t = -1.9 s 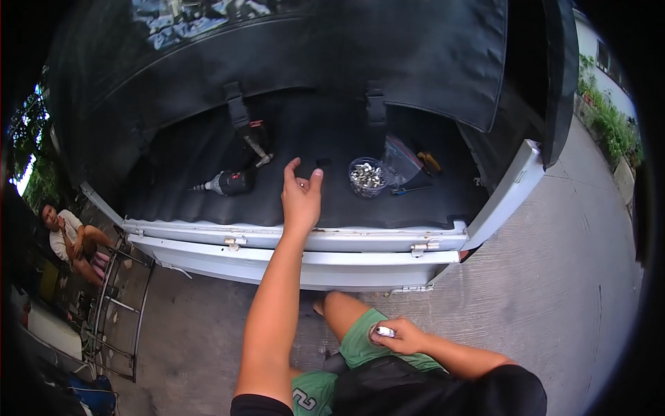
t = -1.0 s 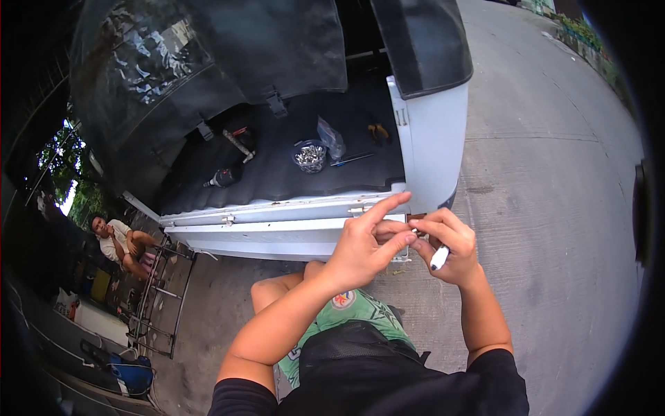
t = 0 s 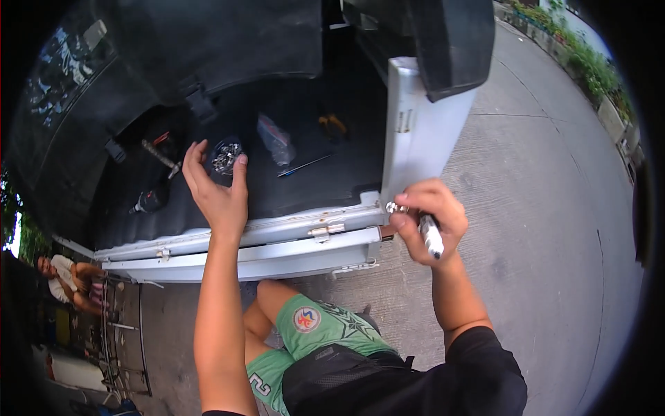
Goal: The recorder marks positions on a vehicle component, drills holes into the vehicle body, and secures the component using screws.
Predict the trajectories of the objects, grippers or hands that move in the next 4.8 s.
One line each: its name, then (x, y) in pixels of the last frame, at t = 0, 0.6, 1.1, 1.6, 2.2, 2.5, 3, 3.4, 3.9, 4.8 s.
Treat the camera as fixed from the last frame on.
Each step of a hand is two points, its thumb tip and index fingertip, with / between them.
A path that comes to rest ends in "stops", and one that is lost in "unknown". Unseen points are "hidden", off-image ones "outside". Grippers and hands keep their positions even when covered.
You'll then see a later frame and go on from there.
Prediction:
white marker pen: (431, 237) (453, 127) (449, 116) (453, 118) (503, 145) (501, 177) (479, 146) (475, 145) (478, 171) (465, 146)
small silver metal fastener: (395, 208) (411, 82) (409, 81) (413, 83) (416, 75) (418, 74) (420, 76) (423, 73) (424, 75) (430, 74)
black canopy corner flap: (454, 50) (456, 6) (472, 39) stops
left hand: (241, 156)/(205, 141) outside (403, 87)/(412, 62) (407, 87)/(417, 69) (410, 83)/(418, 67) (411, 85)/(418, 69) (412, 80)/(422, 64) (425, 81)/(432, 61) (421, 86)/(424, 68) (416, 91)/(429, 62)
right hand: (389, 212)/(400, 196) (418, 98)/(425, 75) (428, 99)/(428, 74) (431, 95)/(431, 74) (509, 147)/(509, 105) (455, 155)/(477, 117) (447, 122)/(474, 103) (441, 110)/(471, 96) (444, 142)/(473, 122) (441, 128)/(457, 110)

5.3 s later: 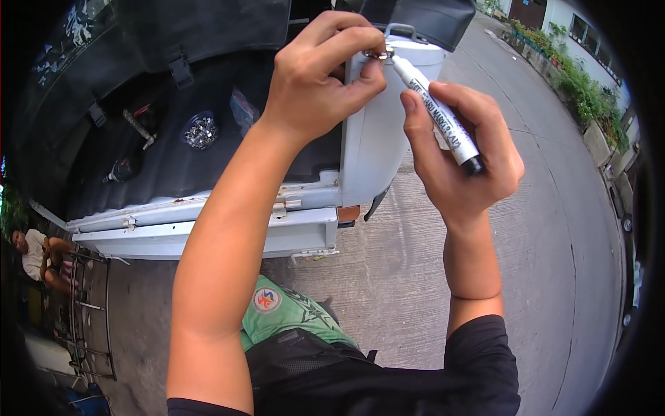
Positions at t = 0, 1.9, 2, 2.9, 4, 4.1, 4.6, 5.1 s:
white marker pen: (436, 114) (272, 197) (271, 190) (230, 178) (297, 126) stops
small silver metal fastener: (382, 53) (182, 125) stops
black and silver cordless drill: (122, 170) (122, 170) (122, 170) (122, 170) (122, 170) (125, 162) (104, 162) (69, 314)
black marker cap: hidden hidden hidden (204, 166) (282, 111) stops
left hand: (370, 59)/(380, 44) (189, 117)/(189, 119) (195, 118)/(196, 123) (199, 158)/(205, 155) (153, 178)/(127, 155) (148, 176)/(128, 149) (127, 173)/(109, 177) (82, 327)/(80, 308)
right hand: (411, 98)/(438, 86) (266, 213)/(271, 199) (268, 201)/(274, 187) (238, 185)/(232, 167) (289, 176)/(290, 158) (283, 177)/(285, 162) (282, 172)/(286, 163) (216, 222)/(207, 203)

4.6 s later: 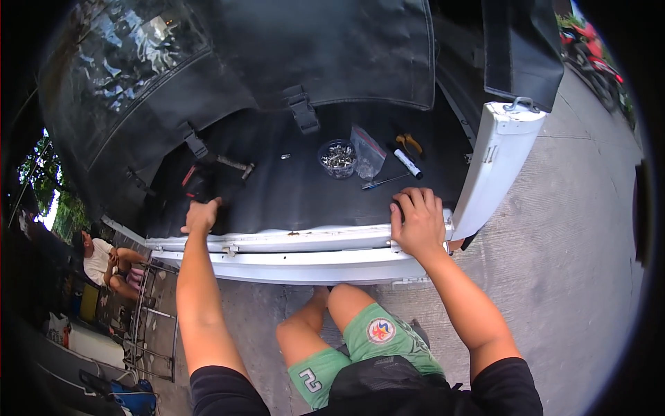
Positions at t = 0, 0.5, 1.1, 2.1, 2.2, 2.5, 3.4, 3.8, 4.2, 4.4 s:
black and silver cordless drill: (199, 190) (164, 354) outside (607, 313) (602, 305) (581, 235) (576, 243) (574, 247) (581, 278) (588, 297)
left hand: (222, 200)/(199, 202) (169, 348)/(166, 328) outside/(285, 412) (511, 169)/(482, 152) (511, 171)/(482, 156) (523, 202)/(496, 175) (434, 297)/(432, 301) (427, 353)/(412, 352) (427, 268)/(417, 258) (467, 168)/(434, 139)
right hand: (397, 207)/(401, 199) (341, 258)/(335, 241) (294, 385)/(287, 378) (584, 280)/(592, 265) (580, 273)/(584, 261) (560, 233)/(554, 233) (510, 144)/(505, 147) (552, 247)/(550, 239) (555, 274)/(553, 258) (547, 289)/(544, 277)

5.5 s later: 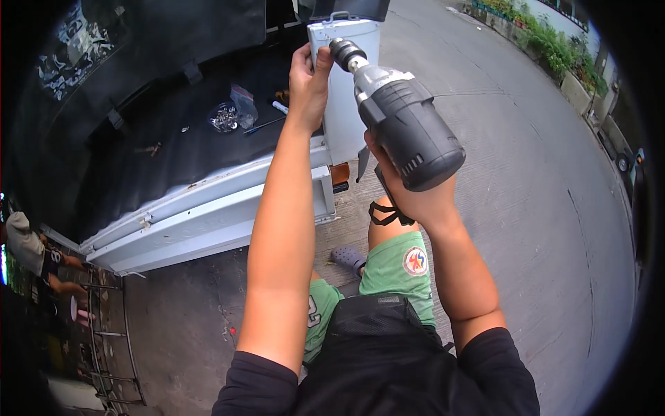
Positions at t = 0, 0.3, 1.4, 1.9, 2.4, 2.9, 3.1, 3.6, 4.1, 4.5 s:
black and silver cordless drill: (400, 120) (396, 124) (383, 122) (385, 109) (393, 124) (393, 119) (394, 119) (396, 116) (392, 114) (388, 114)
left hand: (324, 48)/(319, 44) (321, 51)/(320, 50) (319, 51)/(318, 45) (300, 29)/(336, 41) (320, 53)/(344, 44) (325, 55)/(342, 46) unknown
right hand: (376, 154)/(381, 127) (367, 152)/(376, 127) (362, 148)/(377, 108) (365, 137)/(379, 108) (368, 146)/(375, 118) (371, 142)/(377, 116) (370, 143)/(379, 117) (371, 143)/(381, 113) (369, 142)/(380, 109) (365, 143)/(381, 102)

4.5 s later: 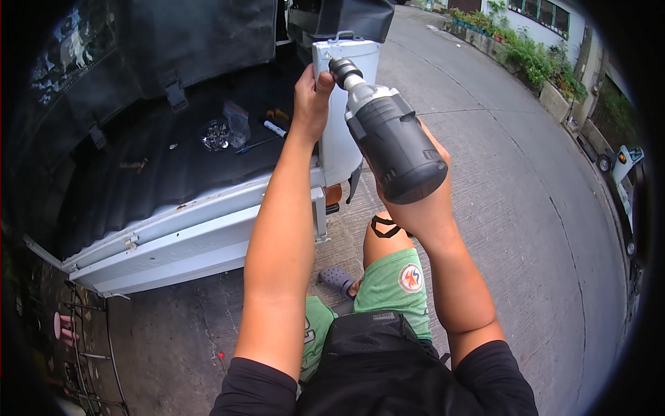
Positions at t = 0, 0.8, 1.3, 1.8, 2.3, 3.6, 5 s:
black and silver cordless drill: (391, 137) (377, 139) (390, 139) (390, 141) (387, 141) (380, 139) (372, 141)
left hand: (325, 75)/(338, 67) (317, 75)/(335, 71) (322, 76)/(337, 70) (325, 74)/(338, 69) (321, 79)/(333, 69) (319, 76)/(337, 70) (311, 70)/(334, 69)

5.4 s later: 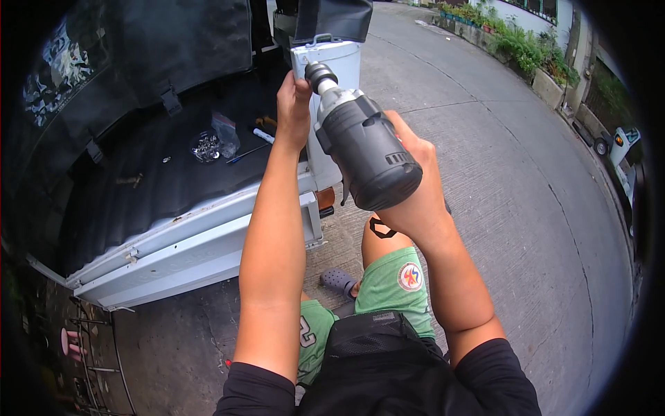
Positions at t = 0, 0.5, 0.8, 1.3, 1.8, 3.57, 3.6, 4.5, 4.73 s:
black and silver cordless drill: (363, 142) (360, 140) (359, 139) (363, 136) (378, 148) (437, 198) (438, 200) (442, 188) (440, 191)
left hand: (295, 79)/(319, 73) (296, 72)/(318, 73) (297, 72)/(319, 72) (299, 70)/(321, 72) (313, 84)/(325, 73) (339, 107)/(339, 88) (338, 107)/(338, 89) (358, 122)/(349, 117) (358, 123)/(349, 116)
right hand: (353, 168)/(364, 133) (355, 166)/(365, 126) (356, 167)/(365, 126) (360, 165)/(369, 125) (364, 173)/(377, 127) (398, 181)/(406, 165) (397, 183)/(404, 166) (400, 189)/(397, 163) (398, 193)/(398, 170)

